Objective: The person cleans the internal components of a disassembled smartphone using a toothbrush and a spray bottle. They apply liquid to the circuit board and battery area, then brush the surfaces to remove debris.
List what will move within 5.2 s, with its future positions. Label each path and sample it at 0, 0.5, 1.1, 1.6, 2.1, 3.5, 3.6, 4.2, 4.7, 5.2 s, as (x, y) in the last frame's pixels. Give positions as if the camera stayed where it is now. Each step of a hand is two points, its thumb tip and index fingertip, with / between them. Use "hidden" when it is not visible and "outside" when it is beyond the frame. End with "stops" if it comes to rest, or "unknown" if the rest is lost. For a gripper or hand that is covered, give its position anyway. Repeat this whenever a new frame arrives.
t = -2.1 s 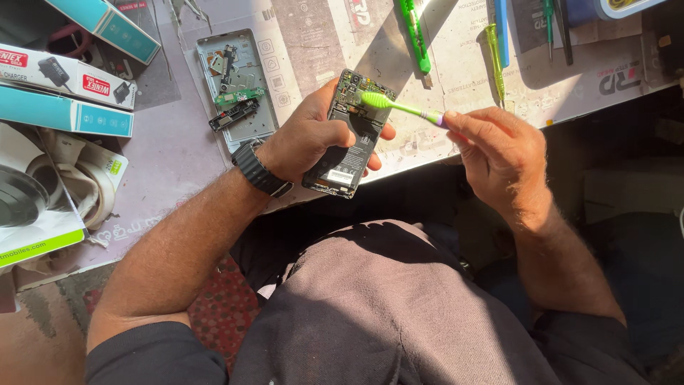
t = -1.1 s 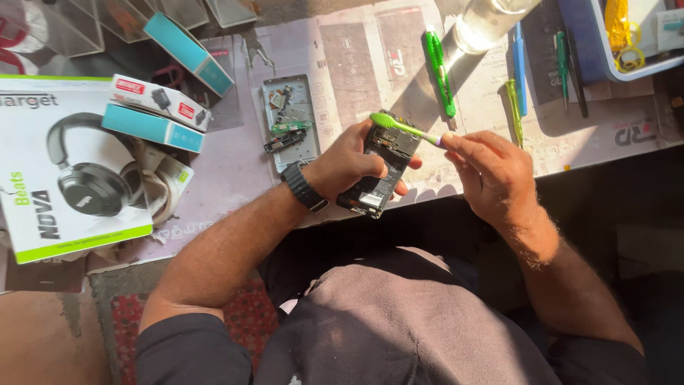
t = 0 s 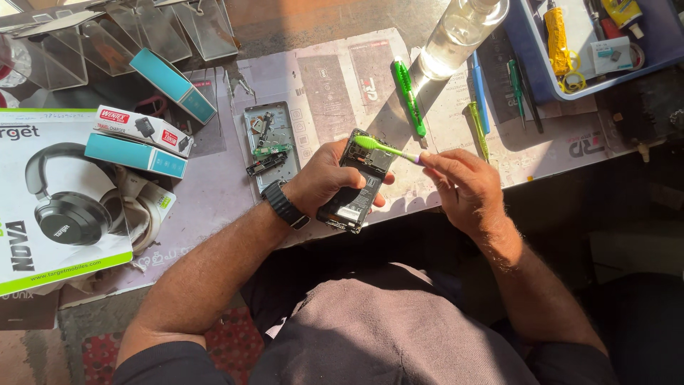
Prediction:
green and purple toothbrush: (414, 158) (409, 165) (405, 153) (429, 162) (414, 152) (424, 178) (434, 163) (425, 174) (422, 183) (451, 165)
left hand: (358, 183)/(382, 154) (360, 180)/(381, 152) (358, 183)/(380, 153) (356, 181)/(378, 152) (356, 180)/(378, 151) (362, 171)/(371, 145) (362, 170)/(371, 145) (356, 175)/(370, 150) stops
right hand: (421, 175)/(417, 161) (424, 173)/(419, 157) (419, 164)/(415, 151) (440, 176)/(435, 163) (428, 164)/(427, 148) (440, 179)/(438, 166) (440, 178)/(440, 165) (435, 184)/(434, 170) (432, 194)/(431, 179) (454, 185)/(449, 164)

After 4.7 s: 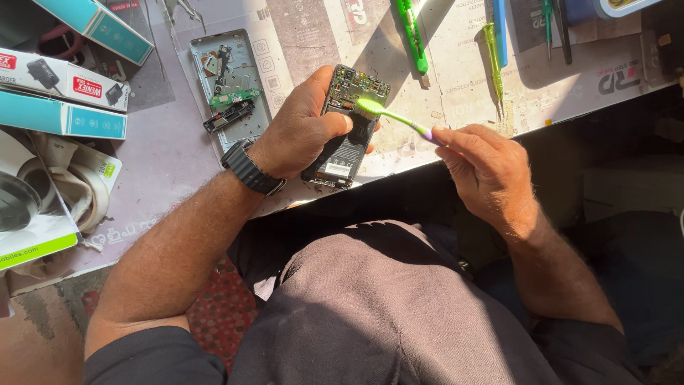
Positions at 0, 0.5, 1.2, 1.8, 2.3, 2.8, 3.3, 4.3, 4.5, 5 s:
green and purple toothbrush: (426, 134) (465, 110) (430, 45) (512, 103) (500, 93) (501, 93) (512, 70) (428, 136) (430, 130) (438, 115)
green utility knife: (413, 33) (413, 33) (415, 32) (457, 99) (451, 98) (450, 98) (478, 77) (440, 58) stops
left hand: (347, 123)/(357, 90) (346, 125)/(359, 88) (349, 126)/(362, 92) (349, 133)/(369, 101) (351, 130)/(368, 98) (352, 116)/(369, 96) (353, 113)/(366, 96) (348, 100)/(359, 84) (347, 113)/(360, 87) (344, 122)/(359, 90)
right hand: (438, 146)/(438, 128) (466, 136)/(463, 109) (436, 74)/(440, 51) (413, 113)/(436, 91) (411, 110)/(430, 89) (415, 112)/(432, 92) (432, 108)/(440, 77) (438, 146)/(439, 123) (441, 141)/(441, 118) (444, 134)/(444, 112)

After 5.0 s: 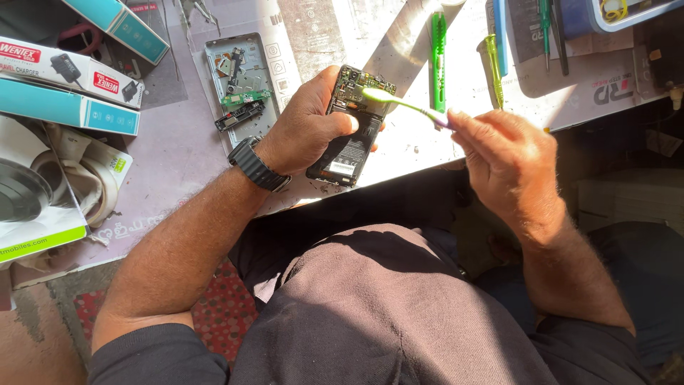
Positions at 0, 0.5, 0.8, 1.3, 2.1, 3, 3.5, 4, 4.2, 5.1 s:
opened black smartphone: (352, 126) (353, 128) (348, 126) (351, 127) (350, 125) (353, 124) (349, 126) (349, 120) (345, 110) (329, 100)
green and purple toothbrush: (438, 118) (430, 124) (426, 87) (413, 110) (439, 90) (413, 99) (454, 98) (449, 104) (444, 69) (383, 41)
left hand: (349, 124)/(363, 94) (352, 124)/(366, 94) (350, 123)/(366, 90) (348, 129)/(364, 93) (351, 131)/(367, 90) (352, 129)/(367, 87) (354, 128)/(370, 85) (349, 122)/(364, 75) (347, 109)/(364, 61) (334, 122)/(363, 41)
right hand: (444, 136)/(444, 115) (451, 124)/(450, 107) (430, 105)/(428, 83) (425, 112)/(422, 92) (437, 108)/(435, 87) (430, 103)/(429, 83) (459, 110)/(462, 92) (453, 111)/(453, 95) (446, 82)/(449, 62) (410, 27)/(396, 15)

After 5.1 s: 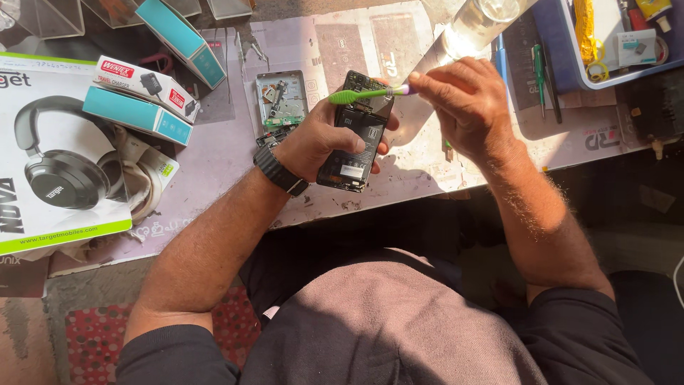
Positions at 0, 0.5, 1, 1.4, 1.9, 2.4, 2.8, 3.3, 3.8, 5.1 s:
opened black smartphone: (356, 132) (350, 127) (350, 125) (349, 126) (347, 125) (350, 126) (349, 124) (350, 124) (350, 125) (344, 122)
green and purple toothbrush: (402, 90) (408, 85) (414, 75) (406, 90) (419, 92) (427, 98) (406, 72) (407, 82) (401, 81) (426, 102)
left hand: (360, 148)/(386, 89) (352, 143)/(380, 75) (352, 144)/(384, 75) (352, 145)/(384, 74) (354, 144)/(382, 72) (355, 145)/(383, 72) (354, 144)/(383, 70) (353, 144)/(384, 71) (352, 145)/(384, 74) (349, 137)/(378, 65)
right hand: (424, 81)/(413, 71) (424, 81)/(412, 72) (425, 84)/(412, 71) (428, 88)/(415, 78) (438, 97)/(425, 84) (441, 103)/(430, 89) (425, 77)/(407, 66) (432, 82)/(418, 67) (427, 82)/(414, 69) (443, 102)/(434, 90)

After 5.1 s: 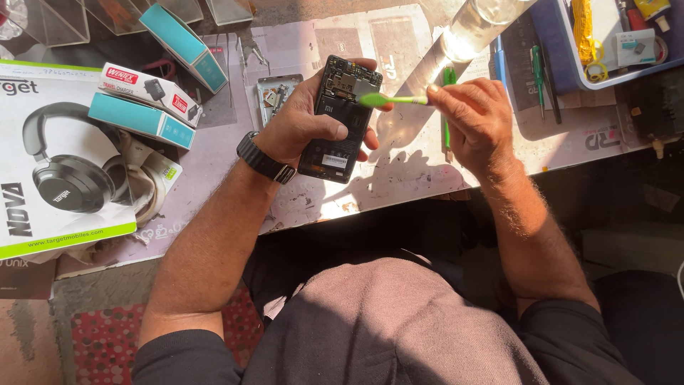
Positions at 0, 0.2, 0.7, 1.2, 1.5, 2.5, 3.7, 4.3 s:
green and purple toothbrush: (422, 99) (416, 103) (412, 96) (405, 76) (397, 82) (413, 92) (433, 112) (410, 164)
left hand: (345, 135)/(374, 62) (345, 136)/(374, 63) (346, 141)/(374, 65) (348, 144)/(375, 71) (349, 144)/(374, 73) (353, 147)/(380, 81) (333, 88)/(363, 76) (341, 90)/(360, 80)
right hand: (440, 100)/(430, 87) (440, 98)/(429, 86) (426, 95)/(417, 80) (422, 82)/(408, 69) (418, 83)/(399, 71) (428, 96)/(423, 81) (444, 116)/(438, 108) (421, 159)/(414, 152)

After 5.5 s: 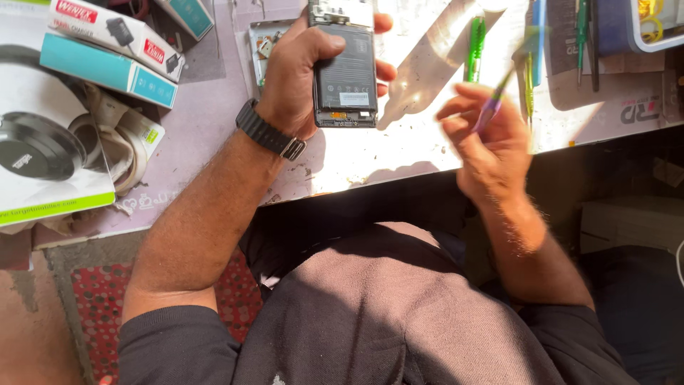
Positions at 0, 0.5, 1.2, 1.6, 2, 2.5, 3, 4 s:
opened black smartphone: (344, 61) (414, 34) (392, 120) (394, 122) (396, 120) (394, 111) (393, 79) (367, 38)
green and purple toothbrush: (492, 105) (565, 24) (482, 30) (471, 71) (493, 112) (482, 117) (474, 82) outside
left hand: (333, 41)/(362, 5) (321, 22)/outside (389, 107)/(415, 67) (383, 112)/(411, 76) (385, 110)/(409, 81) (385, 106)/(403, 72) (381, 83)/(397, 44) (354, 39)/(367, 1)
right hand: (437, 122)/(448, 87) (469, 70)/(476, 57) (427, 83)/(427, 59) (456, 108)/(463, 81) (499, 132)/(508, 113) (488, 138)/(496, 125) (486, 100)/(494, 86) (464, 13)/outside

